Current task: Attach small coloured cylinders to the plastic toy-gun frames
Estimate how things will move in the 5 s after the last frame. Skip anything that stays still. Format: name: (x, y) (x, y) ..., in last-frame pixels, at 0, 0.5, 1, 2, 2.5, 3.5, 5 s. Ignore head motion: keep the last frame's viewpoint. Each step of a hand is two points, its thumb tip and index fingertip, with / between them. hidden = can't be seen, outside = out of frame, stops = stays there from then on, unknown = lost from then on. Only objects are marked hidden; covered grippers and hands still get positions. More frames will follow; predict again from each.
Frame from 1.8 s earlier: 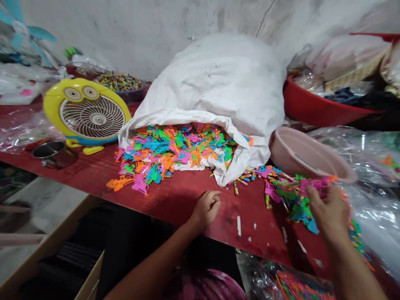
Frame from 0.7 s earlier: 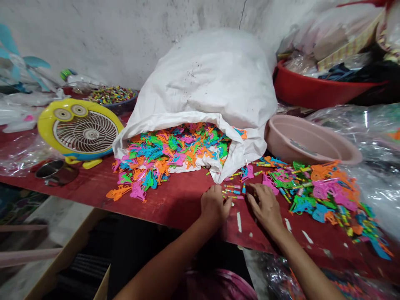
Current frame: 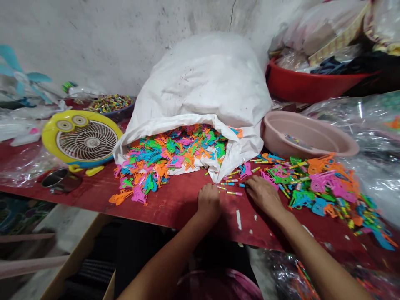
bunch of small coloured cylinders: (230, 188) (224, 190) (222, 192) (228, 195) (225, 190) (205, 189) (214, 191)
left hand: (213, 196)/(216, 195) (223, 191)/(219, 187) (225, 198)/(219, 188) (230, 200)/(235, 194) (232, 193)/(229, 187) (215, 185)/(209, 187) (225, 190)/(221, 188)
right hand: (249, 187)/(247, 187) (233, 197)/(233, 198) (224, 197)/(223, 194) (236, 201)/(231, 202) (241, 181)/(245, 183) (225, 189)/(223, 189) (235, 187)/(232, 187)

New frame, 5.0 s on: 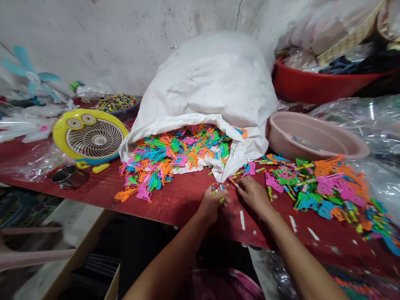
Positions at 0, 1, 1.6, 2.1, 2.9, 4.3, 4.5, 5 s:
bunch of small coloured cylinders: (218, 191) (219, 188) (218, 189) (219, 189) (221, 191) (199, 187) (197, 184) (195, 185)
left hand: (229, 190)/(225, 188) (229, 186)/(226, 187) (229, 187)/(226, 187) (232, 188)/(226, 185) (230, 189)/(229, 187) (206, 184)/(204, 178) (205, 183)/(203, 179) (204, 182)/(201, 180)
right hand: (239, 187)/(236, 187) (230, 191)/(227, 190) (258, 177)/(257, 175) (241, 187)/(235, 187) (253, 170)/(248, 168) (214, 149)/(212, 148) (207, 154)/(208, 153) (213, 157)/(219, 158)

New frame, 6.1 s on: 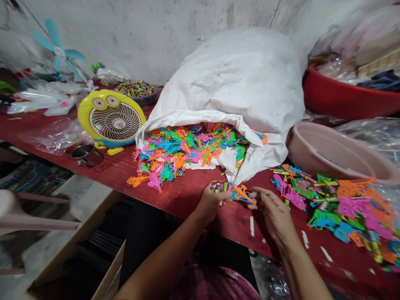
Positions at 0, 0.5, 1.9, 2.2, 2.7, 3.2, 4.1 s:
bunch of small coloured cylinders: (219, 188) (225, 195) (225, 197) (225, 197) (225, 196) (205, 182) (205, 181)
blue and orange toy-gun frames: (243, 196) (247, 207) (252, 200) (248, 196) (246, 193) hidden hidden
left hand: (233, 191)/(227, 188) (239, 202)/(236, 195) (238, 208)/(236, 197) (237, 208)/(235, 198) (238, 205)/(234, 197) (215, 179)/(212, 179) (216, 181)/(213, 179)
right hand: (261, 194)/(255, 190) (248, 209)/(246, 201) (250, 203)/(249, 208) (247, 200)/(246, 208) (246, 194)/(245, 201) unknown

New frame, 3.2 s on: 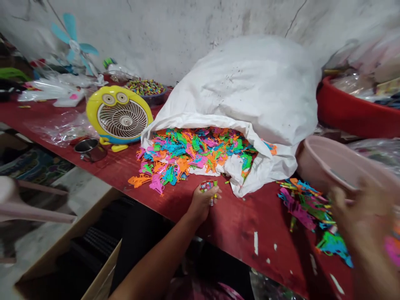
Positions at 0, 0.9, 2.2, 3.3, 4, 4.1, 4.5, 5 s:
bunch of small coloured cylinders: (209, 190) (208, 189) (220, 199) (213, 195) (202, 191) (202, 192) (201, 192) (210, 189)
orange and green toy-gun frames: hidden (228, 173) (245, 201) (325, 209) hidden hidden hidden hidden
orange and green toy-gun frames: hidden hidden hidden hidden hidden (210, 161) (219, 166) (229, 194)
left hand: (219, 188)/(216, 188) (220, 190)/(218, 187) (233, 206)/(228, 205) (222, 191)/(220, 185) (212, 187)/(211, 185) (212, 188)/(212, 186) (212, 188)/(211, 185) (221, 189)/(215, 188)

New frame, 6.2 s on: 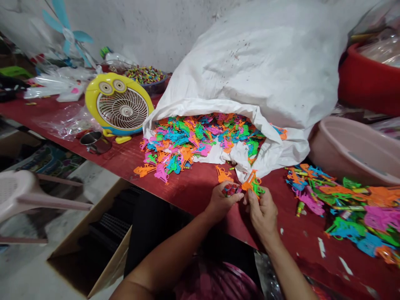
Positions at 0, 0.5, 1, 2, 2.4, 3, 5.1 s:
bunch of small coloured cylinders: (231, 190) (228, 191) (208, 178) hidden hidden (226, 186) (218, 180)
orange and green toy-gun frames: (252, 185) (271, 183) (345, 192) hidden hidden hidden hidden
orange toy-gun frame: (224, 176) (224, 176) (224, 176) hidden hidden (251, 182) hidden
left hand: (244, 195)/(240, 191) (240, 192)/(236, 188) (221, 180)/(215, 174) unknown
right hand: (250, 193)/(249, 195) (276, 185)/(274, 192) (250, 179)/(248, 175) unknown

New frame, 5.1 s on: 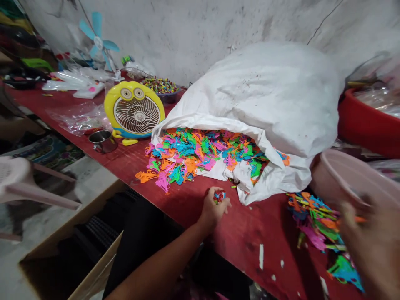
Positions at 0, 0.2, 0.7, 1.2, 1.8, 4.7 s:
bunch of small coloured cylinders: (219, 197) (221, 198) (219, 197) (225, 202) (227, 205) hidden
pink and orange toy-gun frames: hidden hidden (243, 167) (240, 202) (251, 201) hidden
left hand: (230, 197)/(224, 192) (232, 199)/(227, 199) (230, 196)/(226, 197) (235, 202)/(230, 201) (239, 209)/(235, 205) unknown

